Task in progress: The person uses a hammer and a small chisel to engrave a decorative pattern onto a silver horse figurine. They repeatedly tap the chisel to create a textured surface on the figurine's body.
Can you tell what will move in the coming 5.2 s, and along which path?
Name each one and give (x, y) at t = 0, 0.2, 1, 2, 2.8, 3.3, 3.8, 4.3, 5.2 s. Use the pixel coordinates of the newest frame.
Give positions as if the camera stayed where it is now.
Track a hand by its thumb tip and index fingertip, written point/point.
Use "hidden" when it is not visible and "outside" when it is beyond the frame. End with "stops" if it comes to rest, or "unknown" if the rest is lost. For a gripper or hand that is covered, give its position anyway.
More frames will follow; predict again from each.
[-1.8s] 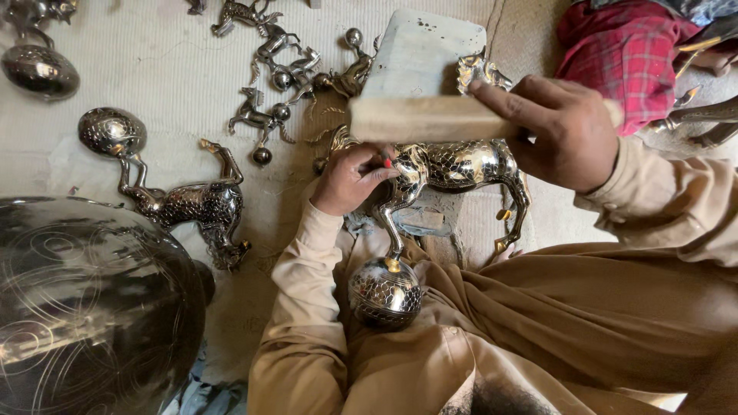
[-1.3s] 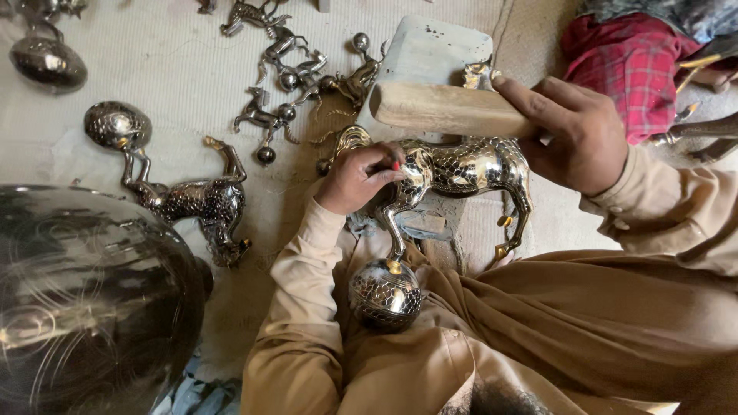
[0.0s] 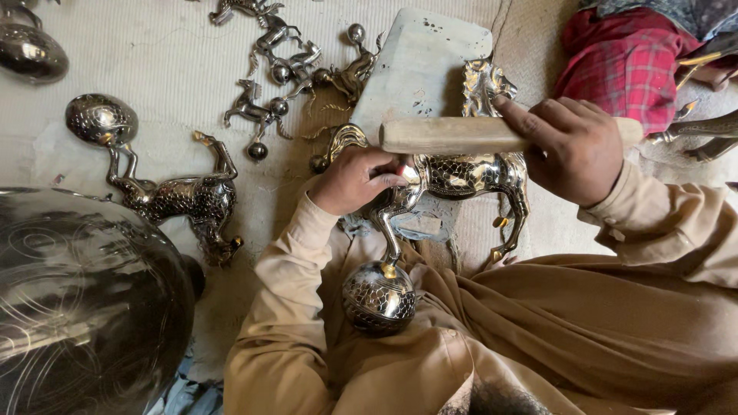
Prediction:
wooden mallet stick: (511, 134) (513, 136) (510, 142) (506, 148) (502, 136) (504, 131) (512, 150) (513, 147) (506, 152)
small red-handled chisel: (400, 168) (403, 169) (410, 171) (409, 176) (408, 177) (408, 175) (408, 186) stops
left hand: (405, 183)/(406, 165) (405, 183)/(406, 163) (411, 188)/(417, 166) (410, 190)/(412, 169) (409, 194)/(416, 173) (408, 192)/(416, 161) (410, 196)/(418, 177) (409, 198)/(413, 186) (409, 204)/(416, 190)
right hand: (523, 138)/(504, 96) (523, 143)/(512, 109) (508, 157)/(509, 128) (522, 157)/(513, 133) (516, 145)/(516, 129) (517, 146)/(520, 125) (525, 152)/(517, 134) (527, 153)/(521, 135) (524, 160)/(519, 139)

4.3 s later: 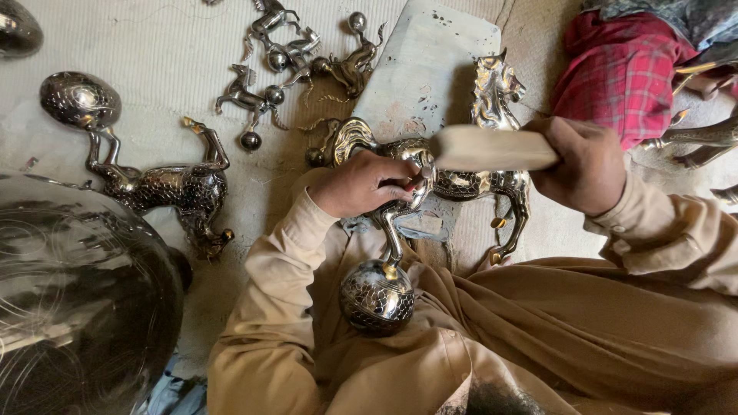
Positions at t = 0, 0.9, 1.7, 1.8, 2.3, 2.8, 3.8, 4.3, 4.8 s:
wooden mallet stick: (521, 150) (513, 154) (509, 152) (512, 158) (508, 171) (510, 177) (565, 161) (518, 62) (522, 79)
small red-handled chisel: (415, 181) (418, 184) (419, 187) (417, 191) (411, 196) (388, 165) (340, 98) (298, 160) (325, 167)
large engraved silver horse figurine on a ball: (452, 179) (452, 179) (452, 179) (452, 179) (452, 179) (452, 179) (476, 171) (429, 134) (434, 147)
left hand: (413, 196)/(418, 184) (412, 202)/(420, 189) (415, 205)/(426, 187) (415, 207)/(415, 194) (418, 210)/(427, 194) (416, 211)/(427, 199) (343, 115)/(345, 99) (308, 167)/(307, 159) (347, 175)/(331, 163)
right hand: (534, 156)/(531, 138) (530, 164)/(529, 142) (529, 163)/(528, 140) (529, 163)/(530, 140) (523, 175)/(521, 152) (514, 185)/(521, 158) (527, 193)/(539, 180) (499, 110)/(525, 81) (509, 144)/(531, 75)

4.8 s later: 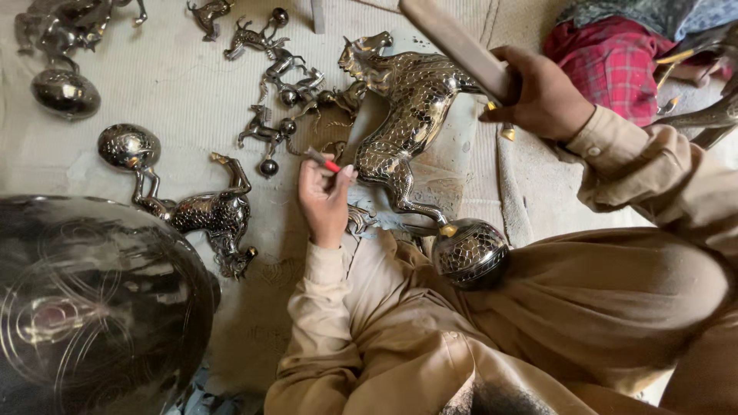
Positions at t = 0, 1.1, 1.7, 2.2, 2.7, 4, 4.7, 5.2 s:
wooden mallet stick: (475, 60) (440, 120) (458, 123) (461, 128) (449, 132) (468, 131) (490, 123) (500, 126)
small red-handled chisel: (329, 165) (338, 168) (339, 164) (344, 167) hidden hidden (362, 165) (364, 169)
large engraved silver horse figurine on a ball: (408, 123) (412, 96) stops
left hand: (348, 170)/(334, 160) (357, 166)/(340, 160) (357, 166)/(344, 163) (363, 164)/(349, 163) (362, 165)/(354, 159) (371, 167)/(359, 161) (378, 167)/(366, 163) (379, 168)/(367, 169)
right hand: (478, 116)/(483, 56) (395, 141)/(353, 116) (412, 143)/(374, 106) (421, 146)/(383, 110) (424, 148)/(386, 115) (449, 145)/(404, 118) (467, 137)/(421, 108) (466, 146)/(418, 117)

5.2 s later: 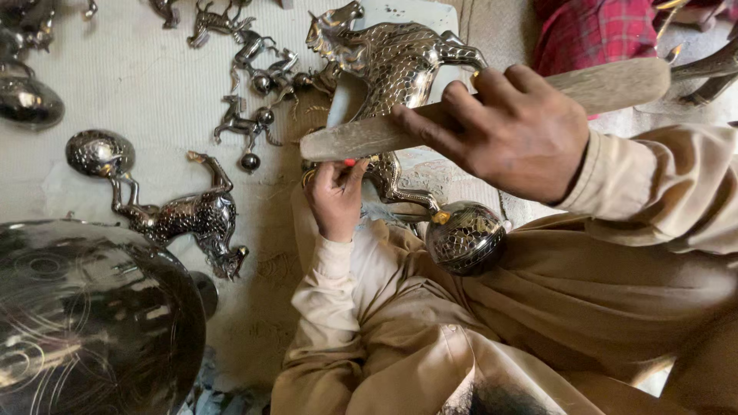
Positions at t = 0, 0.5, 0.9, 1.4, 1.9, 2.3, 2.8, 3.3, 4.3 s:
wooden mallet stick: (487, 113) (457, 117) (453, 110) (495, 92) (463, 96) (471, 95) (483, 102) (487, 103) (494, 105)
small red-handled chisel: (348, 163) (353, 159) (357, 156) (360, 150) (360, 154) (363, 155) (371, 153) (376, 154) (381, 162)
left hand: (364, 160)/(351, 162) (368, 160)/(355, 158) (372, 159)/(360, 159) (374, 160)/(362, 151) (377, 160)/(366, 149) (380, 161)/(368, 150) (384, 162)/(375, 151) (386, 162)/(375, 157) (391, 166)/(384, 158)
right hand: (451, 137)/(394, 110) (460, 128)/(402, 101) (466, 115)/(405, 90) (467, 102)/(419, 76) (466, 101)/(412, 77) (471, 95)/(420, 75) (482, 102)/(435, 84) (481, 101)/(436, 81) (489, 100)/(446, 92)

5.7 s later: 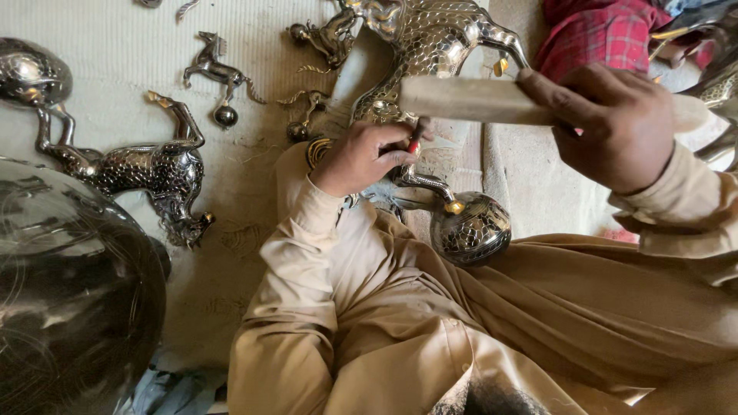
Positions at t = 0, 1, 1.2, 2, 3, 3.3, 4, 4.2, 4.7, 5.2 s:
wooden mallet stick: (553, 105) (559, 104) (560, 100) (555, 104) (554, 115) (549, 120) (553, 133) (542, 136) (554, 139) (530, 152)
small red-handled chisel: (415, 143) (413, 145) (413, 143) (403, 148) (386, 162) (381, 165) (381, 171) (380, 173) hidden hidden
left hand: (416, 159)/(420, 140) (415, 164)/(415, 146) (413, 164)/(417, 146) (410, 164)/(407, 147) (401, 171)/(388, 166) (402, 172)/(386, 170) (401, 172)/(390, 170) (398, 171)/(386, 167) (395, 177)/(386, 169) (384, 187)/(380, 172)
right hand: (553, 116)/(529, 80) (554, 113)/(531, 76) (558, 110)/(533, 74) (558, 114)/(535, 67) (533, 114)/(483, 93) (527, 126)/(470, 98) (517, 141)/(457, 109) (504, 139)/(456, 113) (501, 148)/(455, 123) (517, 156)/(456, 142)

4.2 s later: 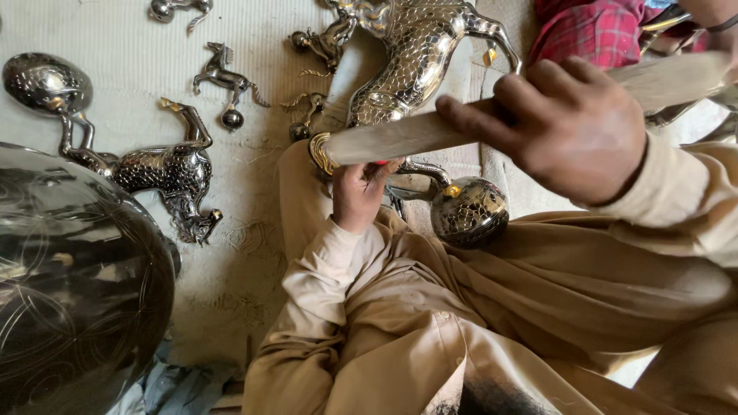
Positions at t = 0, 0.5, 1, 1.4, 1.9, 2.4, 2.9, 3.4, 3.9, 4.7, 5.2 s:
wooden mallet stick: (528, 112) (540, 114) (518, 128) (555, 118) (544, 123) (522, 132) (518, 137) (552, 140) (531, 143) (543, 139) (563, 139)
left hand: (397, 161)/(386, 158) (395, 168)/(386, 160) (385, 180)/(380, 164) (384, 177)/(375, 164) (384, 186)/(376, 172) (390, 183)/(385, 170) (394, 184)/(385, 173) (396, 186)/(394, 173) (393, 186)/(396, 173) (398, 178)/(394, 170) (400, 178)/(393, 169)
right hand: (493, 118)/(445, 94) (491, 128)/(444, 104) (507, 135)/(445, 121) (508, 138)/(451, 114) (503, 140)/(440, 130) (481, 143)/(437, 128) (493, 149)/(442, 133) (494, 154)/(446, 136) (497, 161)/(450, 136) (503, 157)/(458, 125) (499, 154)/(464, 115)

